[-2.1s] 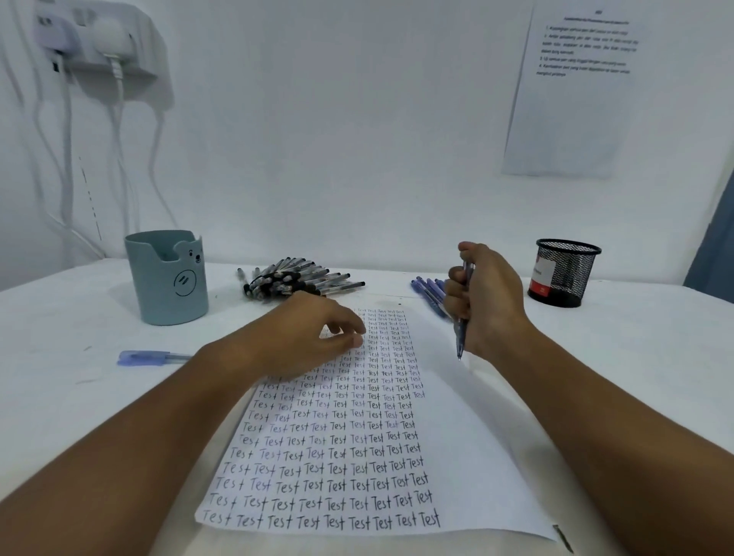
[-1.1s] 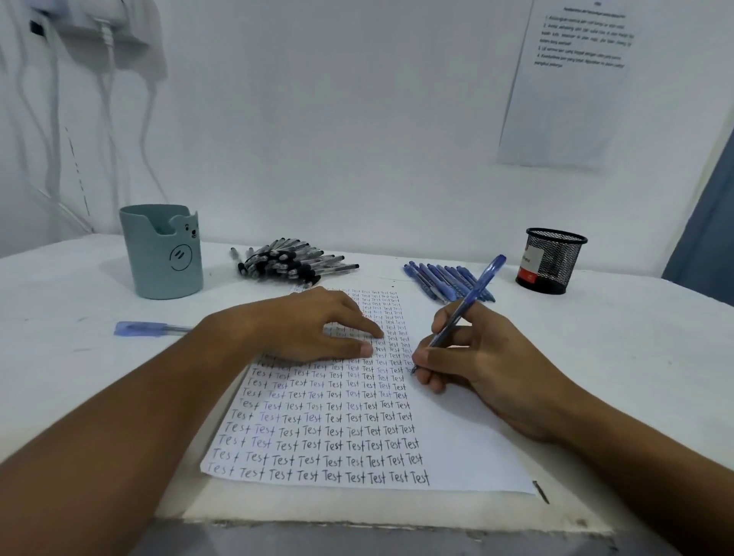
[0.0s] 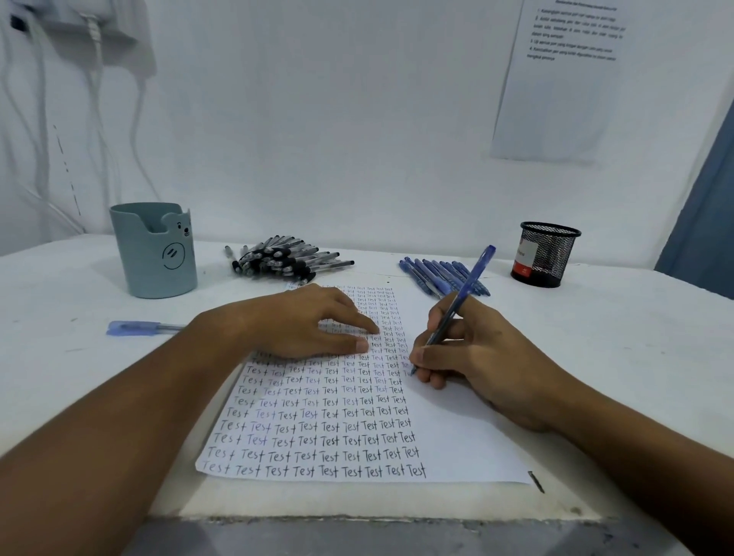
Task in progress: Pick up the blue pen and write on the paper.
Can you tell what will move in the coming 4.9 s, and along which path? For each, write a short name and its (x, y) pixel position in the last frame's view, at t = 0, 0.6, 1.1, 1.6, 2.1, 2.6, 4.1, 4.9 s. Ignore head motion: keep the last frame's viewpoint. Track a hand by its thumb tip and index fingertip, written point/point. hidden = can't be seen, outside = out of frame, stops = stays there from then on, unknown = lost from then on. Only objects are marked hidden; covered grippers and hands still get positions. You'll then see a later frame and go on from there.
blue retractable pen: (454, 307) (457, 304) (459, 287) (444, 276) (445, 262) (451, 266) hidden hidden
clear pen with blue end: (177, 329) (177, 329) (177, 329) (184, 322) (233, 280) (300, 263) (383, 247) (469, 317)
left hand: (370, 344)/(388, 331) (370, 343)/(387, 331) (266, 317)/(278, 318) (243, 334)/(255, 330) (287, 281)/(302, 292) (323, 270)/(341, 258) (368, 287)/(356, 237) (376, 331)/(383, 320)
right hand: (418, 356)/(433, 330) (419, 351)/(434, 327) (418, 305)/(431, 301) (430, 244)/(422, 258) (432, 243)/(421, 256) (470, 270)/(465, 267) (414, 227)/(408, 240) (421, 344)/(437, 322)

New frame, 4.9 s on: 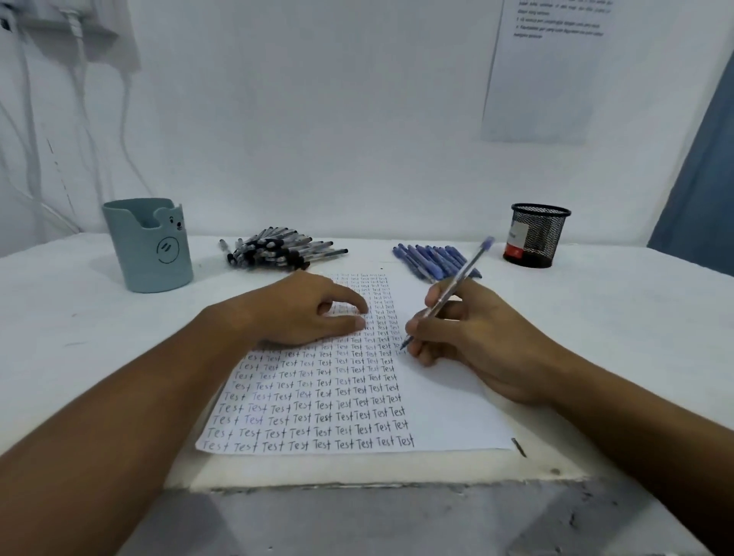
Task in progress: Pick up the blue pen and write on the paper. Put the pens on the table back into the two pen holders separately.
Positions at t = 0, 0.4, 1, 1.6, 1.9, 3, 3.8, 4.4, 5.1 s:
clear pen with blue end: (447, 293) (443, 296) (442, 296) (445, 296) (447, 296) (415, 253) (379, 229) (420, 246) hidden
blue pen cap: hidden hidden hidden hidden hidden (354, 280) (348, 253) hidden hidden
bunch of blue pens: (436, 261) (436, 261) (436, 261) (436, 261) (436, 261) (436, 261) (436, 261) (436, 261) (411, 248)
teal bear pen holder: (149, 244) (149, 244) (149, 244) (149, 244) (149, 244) (149, 244) (149, 244) (149, 244) (202, 211)
left hand: (368, 315)/(375, 304) (368, 316)/(374, 306) (368, 314)/(375, 305) (368, 315)/(374, 306) (348, 299)/(359, 288) (350, 287)/(357, 274) (342, 263)/(341, 258) (222, 245)/(164, 192) (232, 233)/(187, 172)
right hand: (410, 326)/(426, 303) (407, 337)/(423, 313) (409, 339)/(425, 315) (411, 340)/(425, 314) (414, 339)/(428, 316) (401, 257)/(412, 244) (377, 218)/(373, 226) (410, 234)/(429, 247) (396, 258)/(432, 250)

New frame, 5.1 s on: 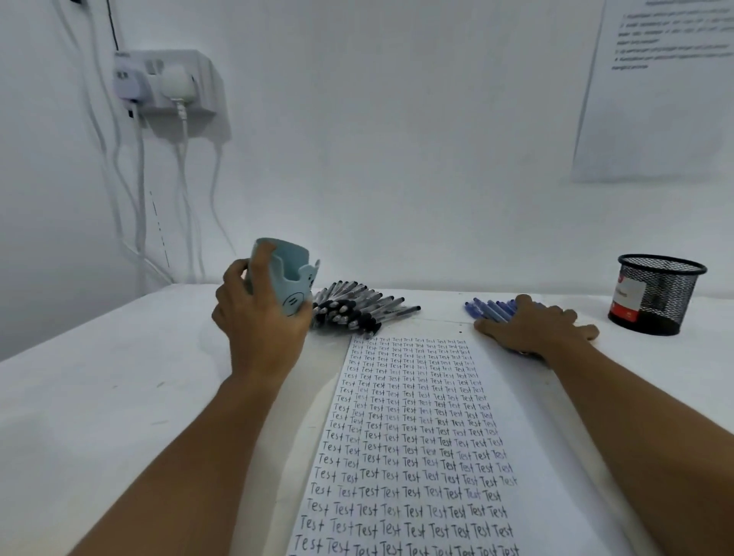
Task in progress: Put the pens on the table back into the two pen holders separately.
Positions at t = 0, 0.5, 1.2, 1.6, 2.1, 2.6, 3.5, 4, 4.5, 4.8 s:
bunch of blue pens: (505, 321) (504, 332) (493, 334) (483, 324) (515, 228) (458, 236) (327, 249) (273, 272) (267, 275) (267, 269)
teal bear pen holder: (281, 281) (380, 277) (397, 301) (392, 304) (404, 314) (417, 313) (305, 276) (261, 310) (267, 312) (260, 300)
black mesh pen holder: (655, 293) (655, 293) (655, 293) (655, 293) (655, 293) (655, 293) (655, 293) (655, 293) (642, 283) (592, 280)
left hand: (307, 299)/(269, 243) (391, 317)/(378, 249) (405, 344)/(403, 274) (405, 344)/(394, 264) (417, 350)/(390, 275) (435, 350)/(400, 268) (333, 305)/(297, 261) (290, 304)/(242, 270) (303, 316)/(221, 260) (310, 298)/(226, 238)
right hand: (477, 320)/(518, 309) (470, 334)/(504, 315) (475, 344)/(484, 334) (465, 334)/(472, 310) (479, 220)/(484, 215) (418, 246)/(449, 205) (473, 245)/(484, 237) (592, 296)/(613, 259) (606, 307)/(631, 286) (584, 290)/(594, 283)

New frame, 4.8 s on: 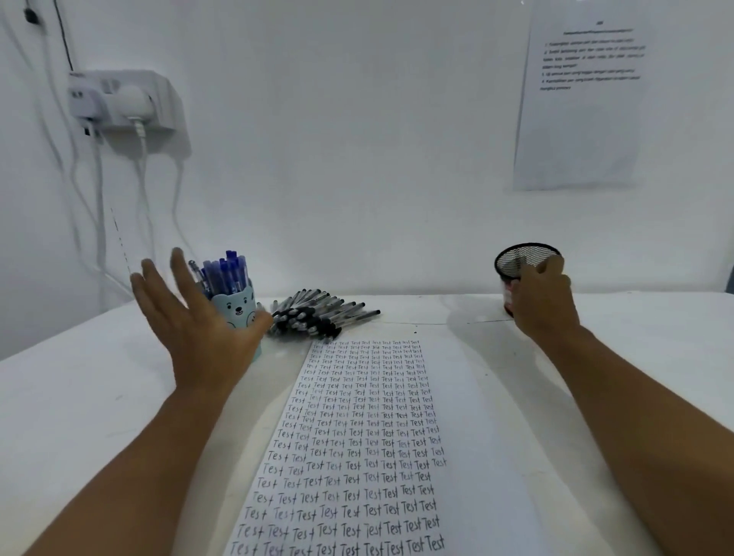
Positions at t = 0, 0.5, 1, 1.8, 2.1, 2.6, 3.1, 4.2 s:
black mesh pen holder: (529, 279) (339, 296) (288, 323) (175, 348) (173, 349) (229, 329) (282, 316) (319, 332)
large bunch of black pens: (315, 315) (315, 315) (315, 315) (289, 314) (286, 317) (323, 288) (362, 226) (437, 344)
left hand: (265, 306)/(179, 253) (348, 331)/(313, 272) (320, 350)/(296, 287) (215, 372)/(233, 318) (213, 377)/(231, 320) (260, 363)/(267, 300) (315, 350)/(299, 283) (329, 363)/(311, 288)
right hand: (522, 288)/(530, 282) (365, 275)/(362, 274) (347, 271)/(343, 276) (267, 306)/(326, 301) (312, 334)/(326, 315) (347, 310)/(343, 275) (369, 256)/(400, 206) (455, 371)/(427, 317)

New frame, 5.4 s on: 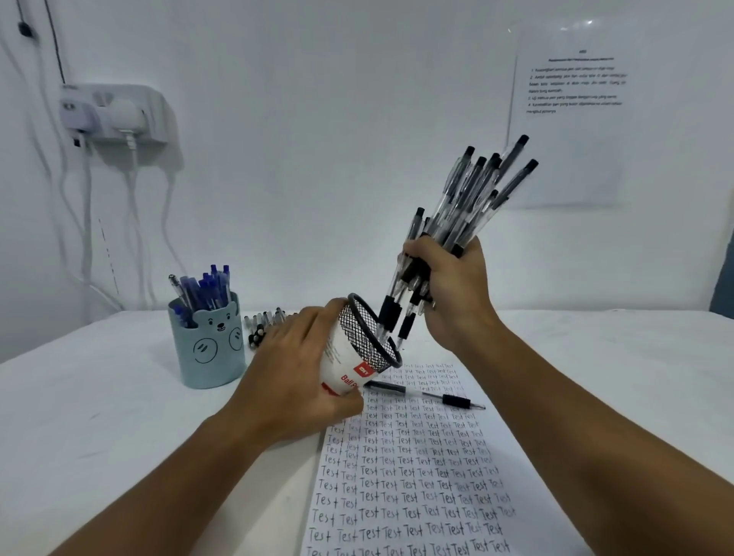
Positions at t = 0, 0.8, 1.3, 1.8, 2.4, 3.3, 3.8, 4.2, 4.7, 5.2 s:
black mesh pen holder: (353, 347) (345, 342) (340, 338) (340, 338) (334, 340) (307, 321) (247, 298) (243, 294) (231, 287) (228, 291)
large bunch of black pens: (447, 235) (384, 262) (386, 276) (374, 286) (376, 300) (353, 301) (292, 262) (289, 264) (279, 256) (278, 261)
small bunch of black pens: (266, 326) (266, 326) (266, 326) (266, 326) (266, 326) (266, 326) (266, 326) (266, 326) (255, 345) (275, 351)
clear pen with black grip: (424, 395) (424, 395) (424, 395) (424, 395) (424, 395) (424, 395) (403, 393) (317, 357) hidden hidden
left hand: (361, 392)/(347, 297) (354, 385)/(332, 294) (349, 380)/(325, 292) (349, 378)/(322, 290) (343, 382)/(323, 294) (319, 360)/(293, 279) (274, 334)/(236, 262) (266, 336)/(231, 250) (257, 329)/(213, 242) (244, 332)/(213, 247)
right hand: (404, 246)/(426, 232) (340, 307)/(373, 252) (335, 288)/(370, 263) (353, 263)/(392, 226) (357, 290)/(369, 250) (392, 247)/(369, 255) (388, 384)/(393, 382) (290, 327)/(324, 319) (279, 336)/(301, 320) (272, 350)/(287, 335)

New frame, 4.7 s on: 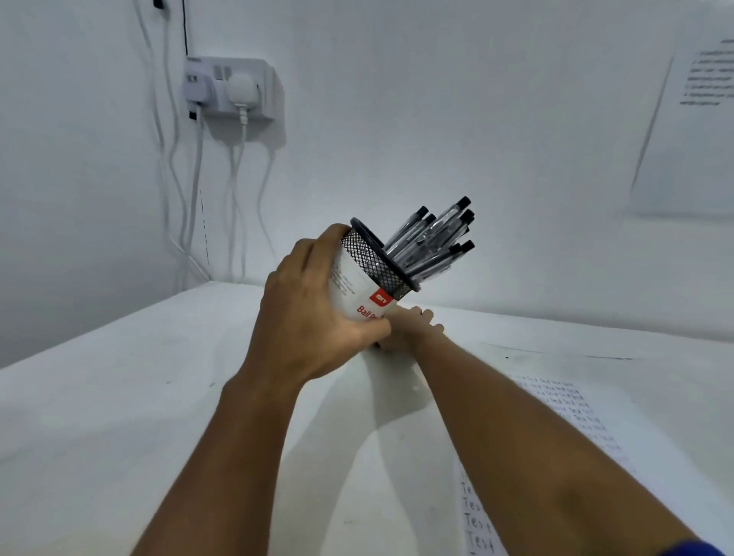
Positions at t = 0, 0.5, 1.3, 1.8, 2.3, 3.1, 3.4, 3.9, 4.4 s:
black mesh pen holder: (367, 274) (363, 278) (384, 286) (435, 317) (447, 327) (442, 331) (439, 331) stops
large bunch of black pens: (422, 246) (419, 252) (440, 260) (487, 288) (500, 309) (485, 324) (481, 323) (479, 324) (480, 317)
small bunch of black pens: (388, 339) (407, 348) (476, 323) (654, 280) outside (604, 225) (597, 232) (552, 270) (519, 288)
left hand: (390, 322)/(352, 225) (379, 324)/(350, 230) (405, 337)/(371, 239) (452, 365)/(420, 270) (462, 372)/(430, 282) (449, 378)/(421, 293) (447, 376)/(417, 293) stops
right hand: (372, 326)/(391, 313) (364, 341)/(375, 327) (463, 331)/(452, 327) (570, 303)/(572, 276) (640, 116)/(684, 77) (471, 252)/(493, 235) (467, 261)/(493, 218) (482, 217)/(529, 184) (492, 230)/(480, 233)

